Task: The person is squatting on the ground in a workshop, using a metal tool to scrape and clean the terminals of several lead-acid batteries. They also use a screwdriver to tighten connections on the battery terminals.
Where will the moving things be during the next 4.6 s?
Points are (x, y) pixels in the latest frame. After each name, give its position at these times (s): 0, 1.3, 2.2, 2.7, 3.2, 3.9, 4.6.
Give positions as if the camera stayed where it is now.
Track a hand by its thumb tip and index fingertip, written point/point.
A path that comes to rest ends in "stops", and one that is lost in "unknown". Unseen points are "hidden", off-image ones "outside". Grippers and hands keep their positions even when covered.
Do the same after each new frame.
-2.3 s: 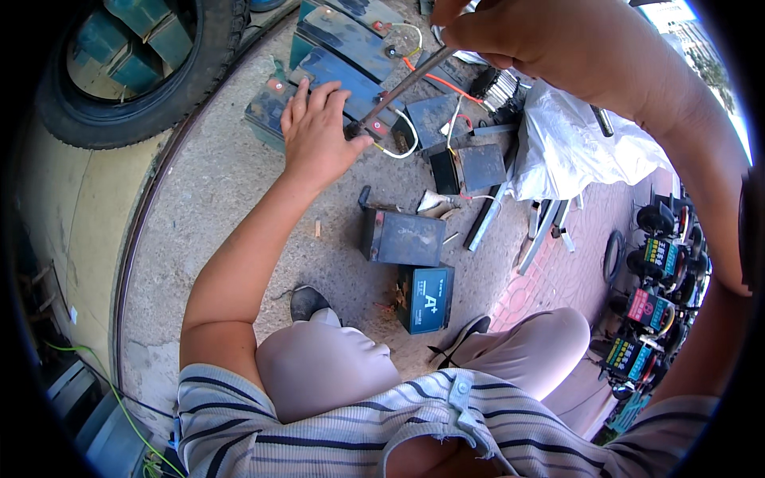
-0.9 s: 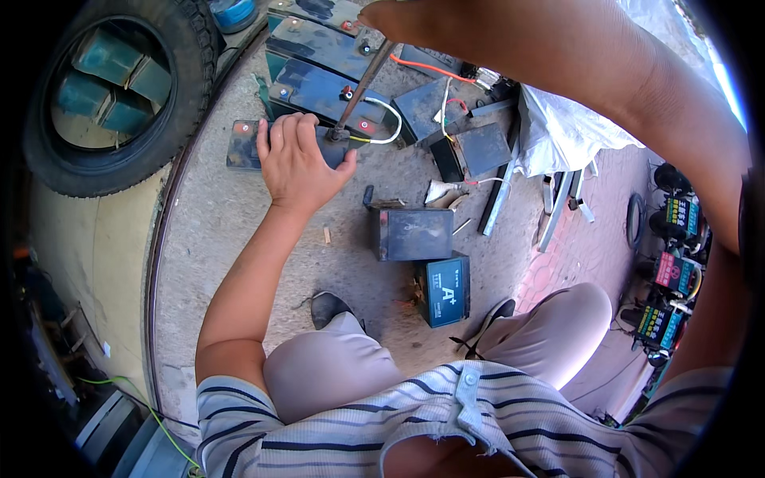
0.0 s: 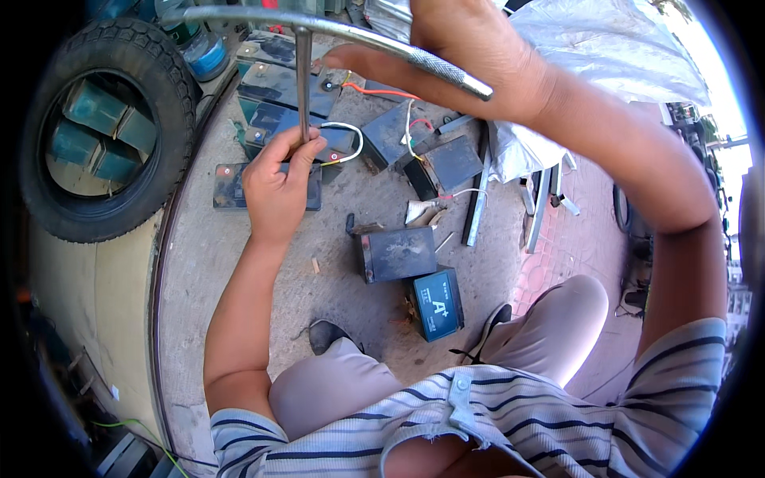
metal T-handle socket wrench: (304, 66) (334, 83) (315, 77) (318, 82) (311, 94) (452, 75) (536, 56)
short white jumper cable: (360, 139) (360, 139) (360, 139) (360, 139) (360, 139) (360, 139) (402, 239)
left hand: (319, 143)/(314, 130) (329, 151)/(332, 138) (318, 148)/(323, 130) (323, 144)/(307, 139) (314, 156)/(314, 150) (323, 178)/(309, 151) (360, 189)/(362, 186)
right hand: (360, 51)/outside (340, 171)/(343, 127) (334, 166)/(336, 120) (316, 159)/(316, 115) (309, 147)/(305, 126) (425, 95)/(409, 71) (575, 53)/(563, 36)

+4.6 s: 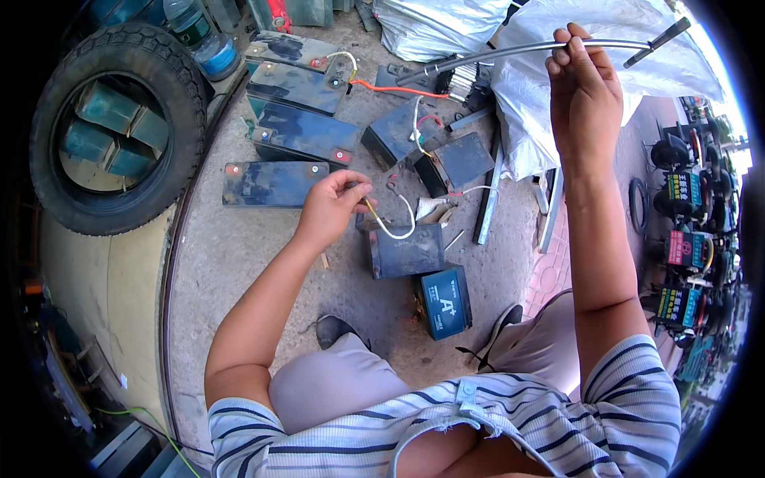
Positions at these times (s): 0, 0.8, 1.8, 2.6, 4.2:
metal T-handle socket wrench: (538, 47) (481, 115) (425, 5) (405, 9) outside
short white jumper cable: (406, 234) (363, 258) stops
left hand: (367, 184)/(369, 182) (359, 163)/(363, 147) (329, 59)/(305, 48) (333, 70)/(298, 47) (324, 80)/(310, 66)
right hand: (577, 41)/(565, 25) (484, 91)/(473, 105) (450, 5)/(459, 19) (421, 10)/(429, 13) outside

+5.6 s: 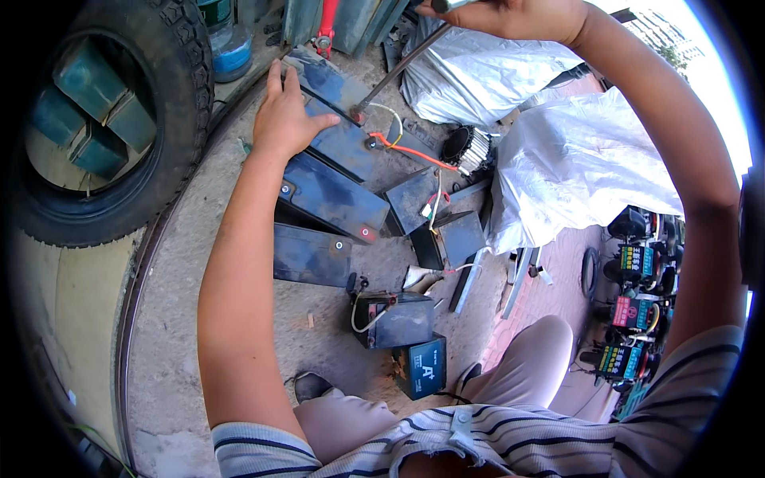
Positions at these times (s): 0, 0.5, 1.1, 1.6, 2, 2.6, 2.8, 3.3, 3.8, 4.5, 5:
metal T-handle socket wrench: (418, 49) outside (373, 37) (364, 24) (355, 12) (342, 18) (339, 19) (361, 30) (386, 24) (387, 53) (378, 52)
left hand: (332, 118)/(288, 69) (387, 61)/(386, 51) (367, 60)/(360, 47) (344, 64)/(348, 43) (348, 55)/(336, 50) (336, 59)/(326, 42) (331, 56)/(321, 35) (355, 61)/(356, 51) (377, 67)/(376, 51) (379, 71)/(379, 53) (370, 65)/(358, 59)
right hand: (454, 21)/(464, 12) outside (377, 52)/(389, 41) (375, 39)/(380, 45) (375, 38)/(382, 36) (355, 37)/(360, 35) (350, 43)/(361, 39) (377, 31)/(397, 29) (386, 50)/(397, 49) (391, 59)/(403, 55) (380, 61)/(393, 51)

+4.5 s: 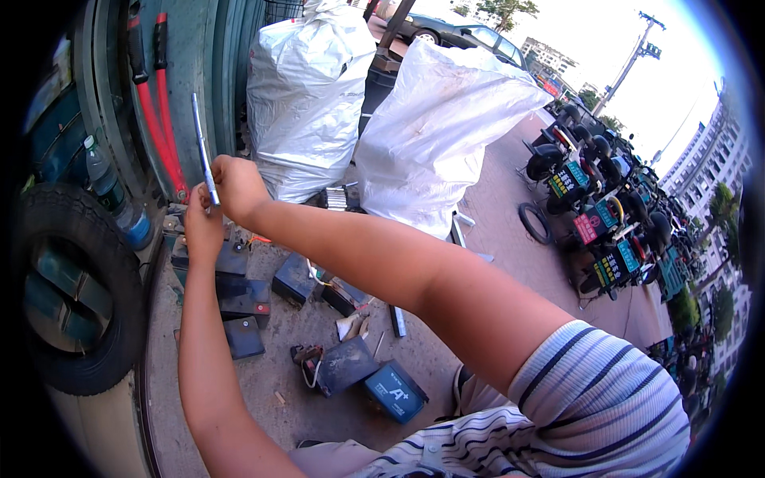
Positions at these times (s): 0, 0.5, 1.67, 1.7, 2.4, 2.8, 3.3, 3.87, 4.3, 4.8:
metal T-handle socket wrench: (210, 185) (207, 187) (186, 188) (184, 187) (261, 137) (270, 131) (275, 159) (267, 167) (264, 177) (264, 185)
left hand: (216, 198)/(211, 186) (210, 197)/(203, 197) (215, 204)/(202, 191) (214, 204)/(203, 191) (206, 215)/(205, 207) (226, 231)/(223, 223) (227, 241)/(227, 233) (242, 242)/(238, 236) (243, 243)/(239, 241) (246, 246)/(233, 243)
right hand: (210, 190)/(216, 183) (204, 195)/(210, 183) (204, 197)/(204, 190) (204, 198)/(202, 190) (253, 137)/(254, 133) (282, 102)/(286, 107) (266, 156)/(272, 156) (260, 165)/(266, 163) (260, 169)/(266, 165) (266, 169)/(274, 172)

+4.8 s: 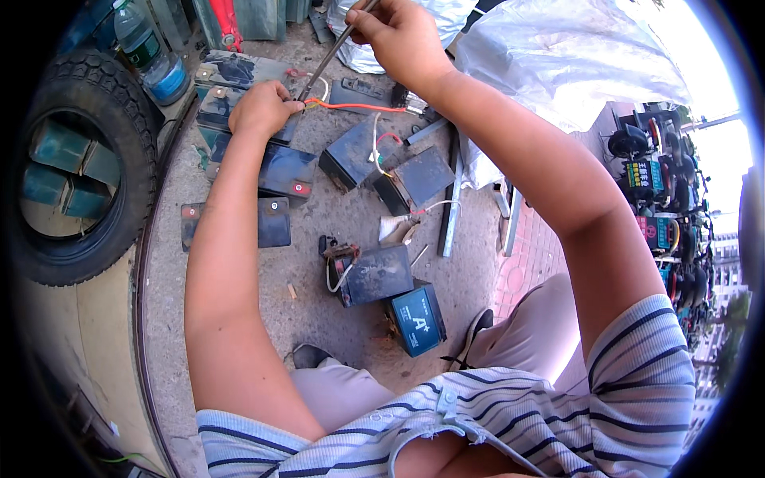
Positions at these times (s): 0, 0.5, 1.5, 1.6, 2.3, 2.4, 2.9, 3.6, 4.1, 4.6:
metal T-handle socket wrench: (344, 36) (340, 32) (335, 10) (340, 24) (336, 32) (337, 32) (328, 28) (326, 28) (325, 29) (315, 31)
left hand: (299, 107)/(283, 101) (287, 104)/(280, 99) stops
right hand: (353, 17)/(363, 23) (342, 17)/(349, 15) outside/(346, 4) (331, 13)/(338, 10) (330, 27)/(337, 23) (329, 27)/(336, 24) (319, 27)/(327, 22) (315, 32)/(323, 26) (317, 32)/(323, 26) (304, 28)/(315, 21)

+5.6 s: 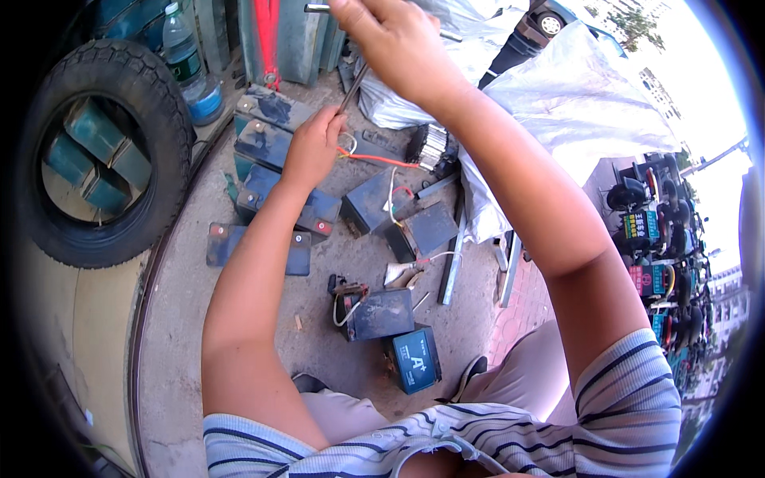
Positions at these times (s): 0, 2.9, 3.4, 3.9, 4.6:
left hand: (340, 118)/(341, 116) (333, 101)/(327, 95) (332, 95)/(325, 94) (333, 95)/(323, 92) (349, 108)/(346, 105)
right hand: (327, 23)/(349, 22) (445, 84)/(442, 94) unknown

